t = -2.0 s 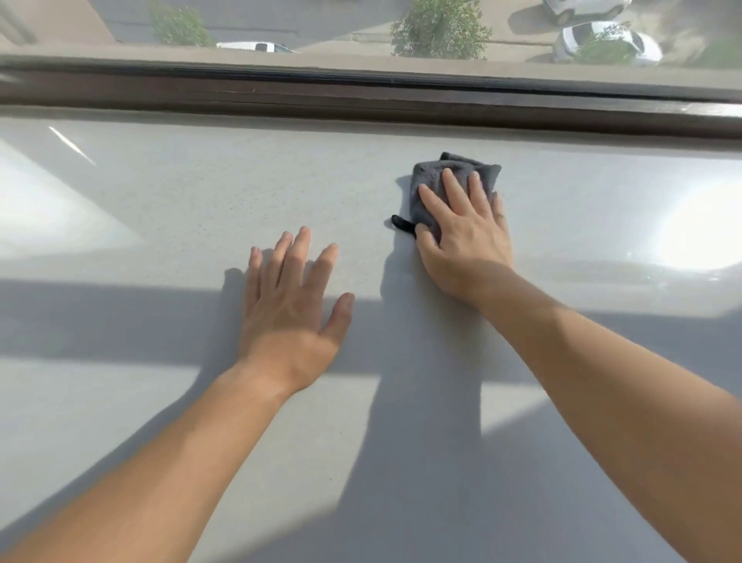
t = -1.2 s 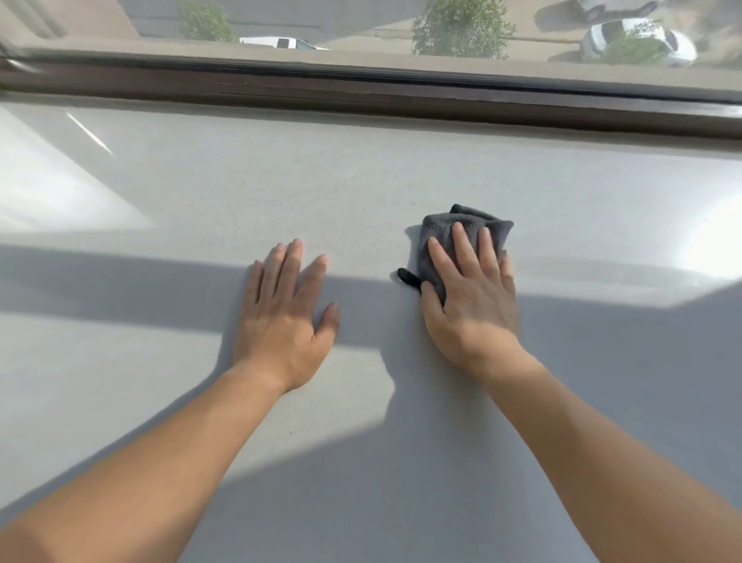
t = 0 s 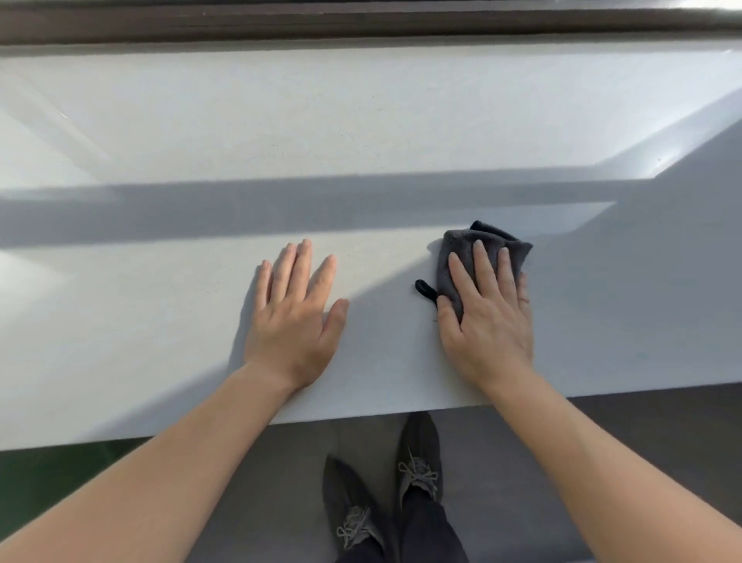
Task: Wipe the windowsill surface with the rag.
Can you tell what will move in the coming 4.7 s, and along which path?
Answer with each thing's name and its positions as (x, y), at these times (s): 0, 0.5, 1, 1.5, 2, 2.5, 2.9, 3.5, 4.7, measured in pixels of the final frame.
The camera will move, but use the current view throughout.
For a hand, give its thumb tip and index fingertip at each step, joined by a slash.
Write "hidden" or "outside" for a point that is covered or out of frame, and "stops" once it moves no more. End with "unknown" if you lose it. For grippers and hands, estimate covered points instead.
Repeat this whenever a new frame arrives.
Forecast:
dark gray rag: (479, 267) (497, 321) (491, 254) (469, 177) (483, 115) (458, 66) (458, 60) (582, 60) (562, 179)
left hand: (339, 298)/(325, 254) (352, 296)/(330, 260) (425, 243)/(408, 202) (428, 241)/(407, 214) (433, 177)/(411, 137) (450, 162)/(423, 122) (459, 160)/(433, 119) (469, 160)/(443, 125) (489, 180)/(471, 156)
right hand: (443, 298)/(454, 256) (463, 356)/(471, 308) (471, 289)/(470, 247) (458, 219)/(444, 186) (478, 141)/(465, 111) (453, 89)/(442, 60) (453, 84)/(442, 57) (560, 77)/(559, 53) (562, 213)/(543, 180)

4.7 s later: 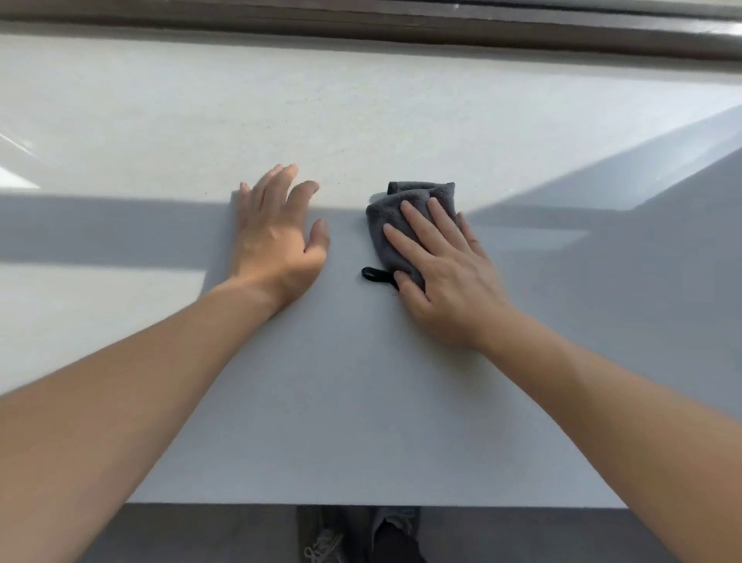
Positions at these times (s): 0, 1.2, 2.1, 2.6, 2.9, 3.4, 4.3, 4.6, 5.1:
dark gray rag: (410, 229) (432, 388) (531, 291) (485, 241) (560, 156) (525, 103) (606, 73) (596, 85) (627, 114)
left hand: (317, 223)/(311, 190) (314, 382)/(319, 321) (417, 326)/(406, 266) (423, 318)/(403, 276) (423, 231)/(408, 187) (439, 203)/(419, 155) (439, 203)/(419, 157) (447, 203)/(424, 158) (507, 243)/(481, 201)
right hand: (402, 271)/(395, 226) (398, 434)/(408, 371) (496, 329)/(501, 277) (468, 285)/(458, 238) (522, 177)/(532, 141) (484, 124)/(494, 91) (573, 91)/(582, 64) (569, 107)/(568, 77) (596, 139)/(596, 105)

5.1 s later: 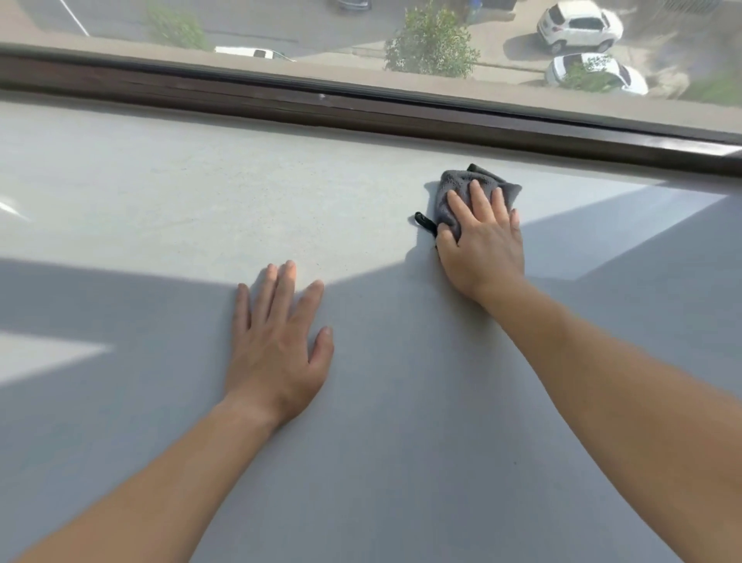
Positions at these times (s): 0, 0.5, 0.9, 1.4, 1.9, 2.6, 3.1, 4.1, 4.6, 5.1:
dark gray rag: (474, 204) (467, 248) (474, 318) (435, 432) (425, 544) (575, 361) (553, 286) (465, 192) (556, 189) (622, 201)
left hand: (324, 327)/(316, 280) (320, 329)/(310, 282) (296, 337)/(295, 303) (297, 479)/(299, 399) (309, 471)/(300, 400) (410, 403)/(392, 341) (424, 388)/(391, 333) (463, 292)/(433, 244) (462, 293)/(431, 246) (483, 304)/(456, 259)
right hand: (443, 226)/(452, 192) (429, 275)/(439, 236) (435, 347)/(448, 302) (386, 474)/(404, 406) outside/(400, 522) (537, 387)/(548, 338) (511, 307)/(519, 266) (446, 219)/(440, 185) (543, 208)/(535, 181) (594, 217)/(596, 189)

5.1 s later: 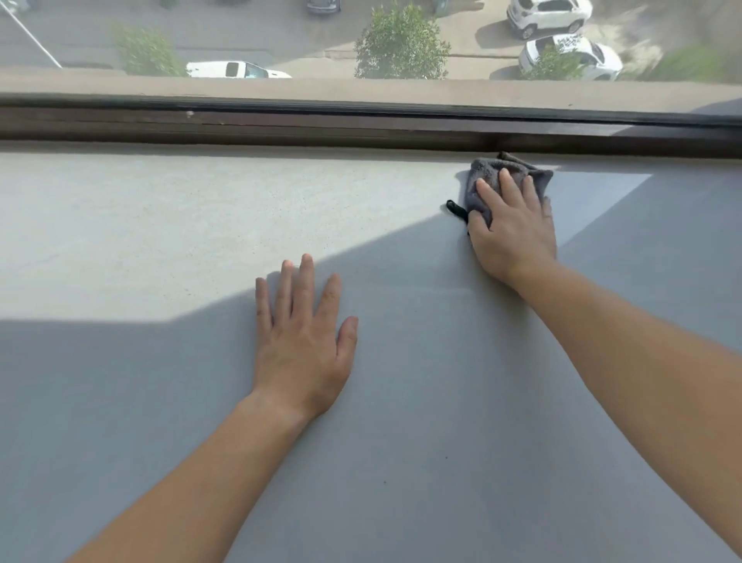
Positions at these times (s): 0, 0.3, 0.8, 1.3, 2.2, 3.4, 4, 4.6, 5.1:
dark gray rag: (506, 192) (475, 247) (533, 281) (529, 391) (581, 556) (611, 279) (532, 235) (596, 184) (675, 193)
left hand: (349, 316)/(330, 270) (388, 361)/(359, 305) (385, 364)/(358, 303) (403, 448)/(379, 377) (409, 507)/(379, 420) (472, 371)/(452, 322) (480, 299)/(451, 247) (487, 302)/(454, 246) (564, 326)/(515, 275)
right hand: (478, 211)/(484, 181) (463, 280)/(454, 239) (507, 312)/(508, 270) (491, 434)/(493, 373) outside/(547, 529) (570, 302)/(572, 258) (517, 267)/(499, 231) (579, 201)/(571, 171) (648, 209)/(645, 182)

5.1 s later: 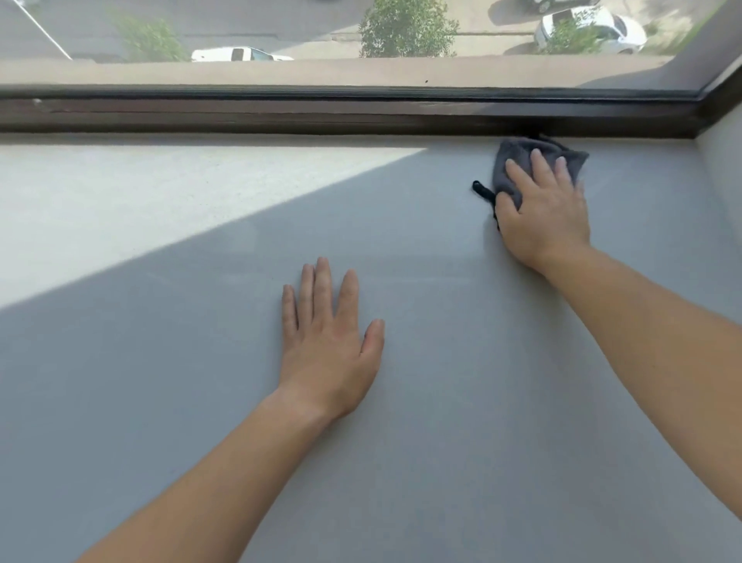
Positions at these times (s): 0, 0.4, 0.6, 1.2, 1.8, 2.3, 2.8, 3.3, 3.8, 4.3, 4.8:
dark gray rag: (536, 175) (535, 210) (453, 298) (555, 367) (521, 543) outside (594, 378) (620, 243) (596, 164) (678, 161) (648, 229)
left hand: (374, 317)/(345, 264) (383, 327)/(347, 266) (378, 322)/(347, 266) (388, 467)/(374, 400) (399, 487)/(376, 403) (437, 512)/(426, 429) (471, 381)/(459, 325) (478, 367)/(455, 314) (520, 273)/(489, 219) (529, 277)/(493, 221) (526, 277)/(495, 222)
right hand: (505, 193)/(514, 164) (505, 236)/(509, 199) (439, 343)/(426, 296) (527, 413)/(521, 354) outside/(490, 523) outside/(559, 556) (581, 424)/(564, 368) (586, 270)/(587, 231) (562, 181)/(565, 150) (649, 180)/(661, 152) (623, 255)/(626, 217)

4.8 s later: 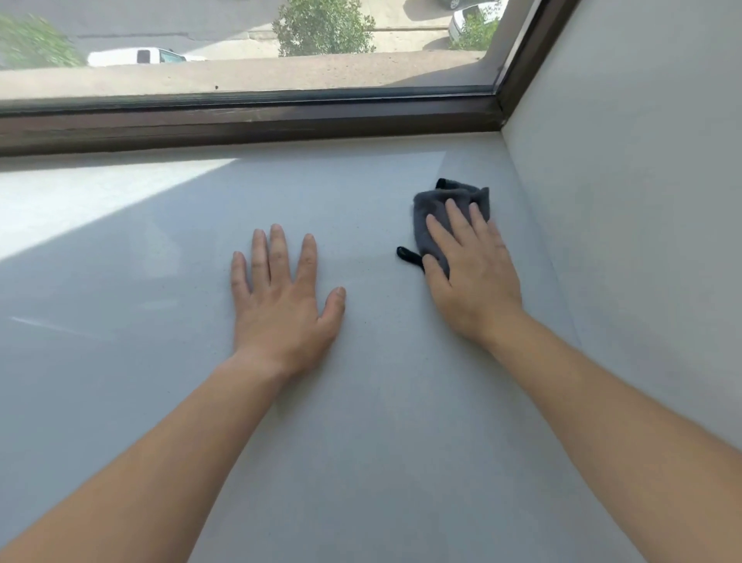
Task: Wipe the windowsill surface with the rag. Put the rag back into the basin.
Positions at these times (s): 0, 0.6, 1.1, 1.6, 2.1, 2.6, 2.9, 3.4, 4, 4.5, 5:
dark gray rag: (450, 223) (523, 265) (499, 363) (589, 462) outside outside outside outside hidden hidden hidden
left hand: (336, 286)/(304, 231) (349, 325)/(329, 269) (383, 413)/(361, 340) (385, 506)/(368, 418) outside/(359, 530) outside outside outside unknown
right hand: (429, 251)/(435, 212) (499, 292)/(513, 254) (479, 405)/(481, 350) (564, 504)/(575, 436) outside/(553, 555) outside outside outside unknown

